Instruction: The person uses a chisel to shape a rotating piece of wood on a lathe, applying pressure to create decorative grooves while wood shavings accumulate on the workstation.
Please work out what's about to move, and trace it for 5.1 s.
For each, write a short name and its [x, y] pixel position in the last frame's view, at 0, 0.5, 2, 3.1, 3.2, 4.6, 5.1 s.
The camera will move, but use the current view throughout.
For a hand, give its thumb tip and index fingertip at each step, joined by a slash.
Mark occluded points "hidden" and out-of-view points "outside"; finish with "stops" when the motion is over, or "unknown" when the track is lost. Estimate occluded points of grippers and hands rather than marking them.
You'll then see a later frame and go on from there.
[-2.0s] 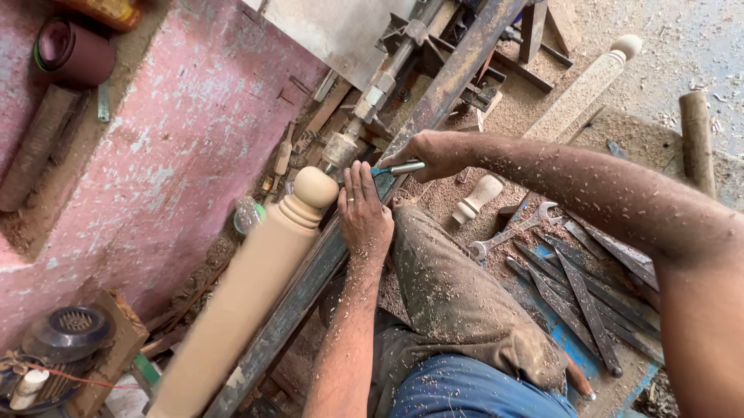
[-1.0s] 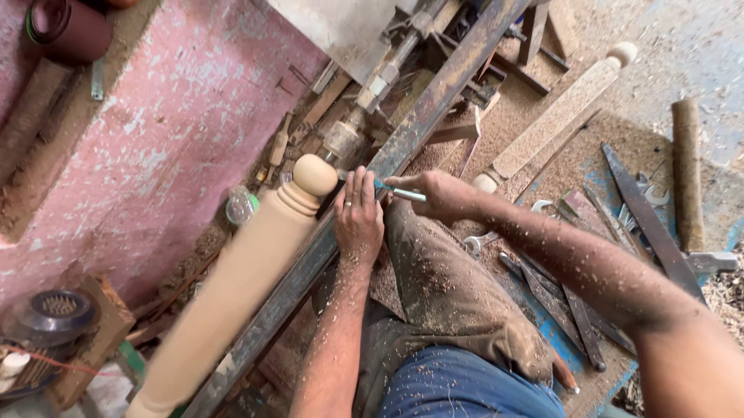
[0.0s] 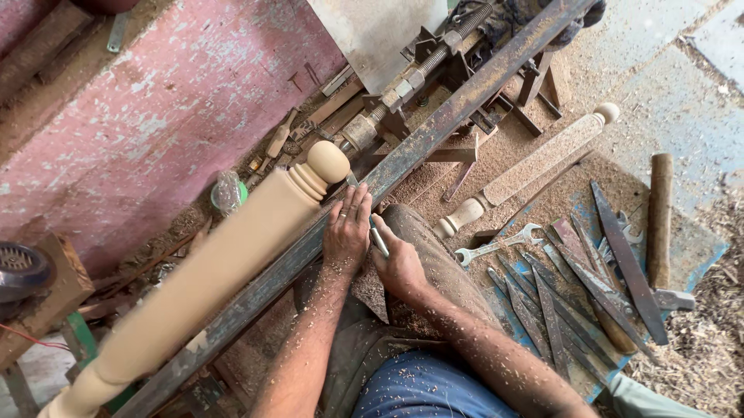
turning chisel with blue and silver handle: [371, 225] [375, 219] [373, 225] [399, 170] [400, 171] [364, 235] [339, 246]
left hand: [362, 210]/[365, 190] [362, 212]/[367, 189] [364, 215]/[366, 193] [378, 186]/[383, 159] [381, 189]/[383, 162] [357, 227]/[356, 207] [337, 243]/[340, 223]
right hand: [377, 251]/[379, 212] [385, 249]/[382, 209] [375, 252]/[377, 213] [424, 175]/[414, 163] [425, 177]/[416, 163] [379, 269]/[377, 228] [335, 274]/[342, 240]

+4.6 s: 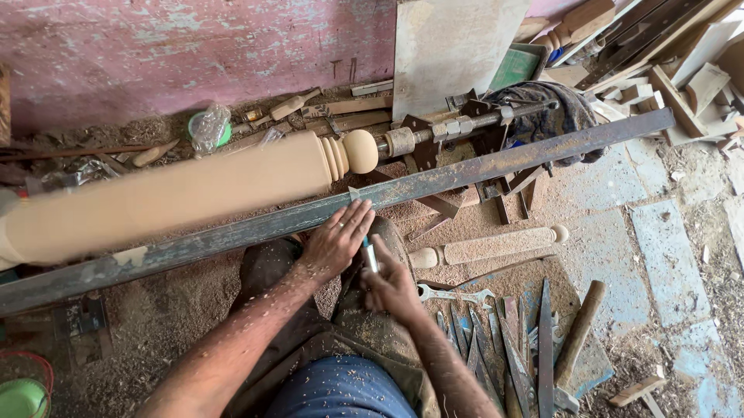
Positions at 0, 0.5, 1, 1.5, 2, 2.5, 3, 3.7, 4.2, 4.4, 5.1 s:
turning chisel with blue and silver handle: [365, 237] [338, 235] [349, 237] [370, 234] [386, 231] [381, 224] [357, 236] [374, 234] [375, 227] [374, 223] [357, 244]
left hand: [359, 228]/[371, 210] [336, 232]/[349, 216] [340, 231]/[358, 219] [355, 232]/[372, 217] [365, 228]/[386, 215] [359, 228]/[377, 209] [345, 231]/[364, 218] [349, 236]/[368, 215] [350, 243]/[364, 218] [348, 241]/[361, 213] [347, 242]/[362, 222]
right hand: [367, 273]/[380, 237] [324, 258]/[343, 232] [342, 263]/[355, 232] [369, 261]/[376, 231] [398, 252]/[393, 227] [396, 243]/[386, 221] [359, 262]/[363, 235] [382, 250]/[380, 224] [384, 250]/[384, 225] [384, 245]/[382, 222] [355, 262]/[364, 231]

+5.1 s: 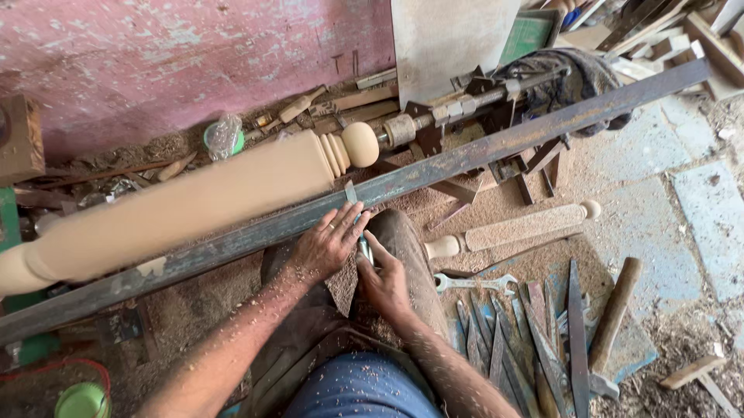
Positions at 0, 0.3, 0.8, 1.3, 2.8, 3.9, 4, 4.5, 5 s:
turning chisel with blue and silver handle: [360, 235] [340, 229] [346, 232] [364, 227] [358, 231] [389, 204] [390, 206] [382, 213] [353, 230]
left hand: [351, 233]/[363, 212] [333, 232]/[348, 214] [336, 232]/[352, 214] [342, 229]/[367, 207] [348, 236]/[361, 211] [373, 218]/[385, 188] [373, 216]/[385, 187] [370, 216]/[379, 191] [358, 221]/[368, 202]
right hand: [360, 253]/[366, 221] [332, 254]/[342, 226] [338, 253]/[347, 225] [367, 247]/[370, 218] [353, 252]/[363, 223] [406, 218]/[395, 201] [405, 218]/[394, 201] [395, 228]/[386, 210] [354, 247]/[360, 224]

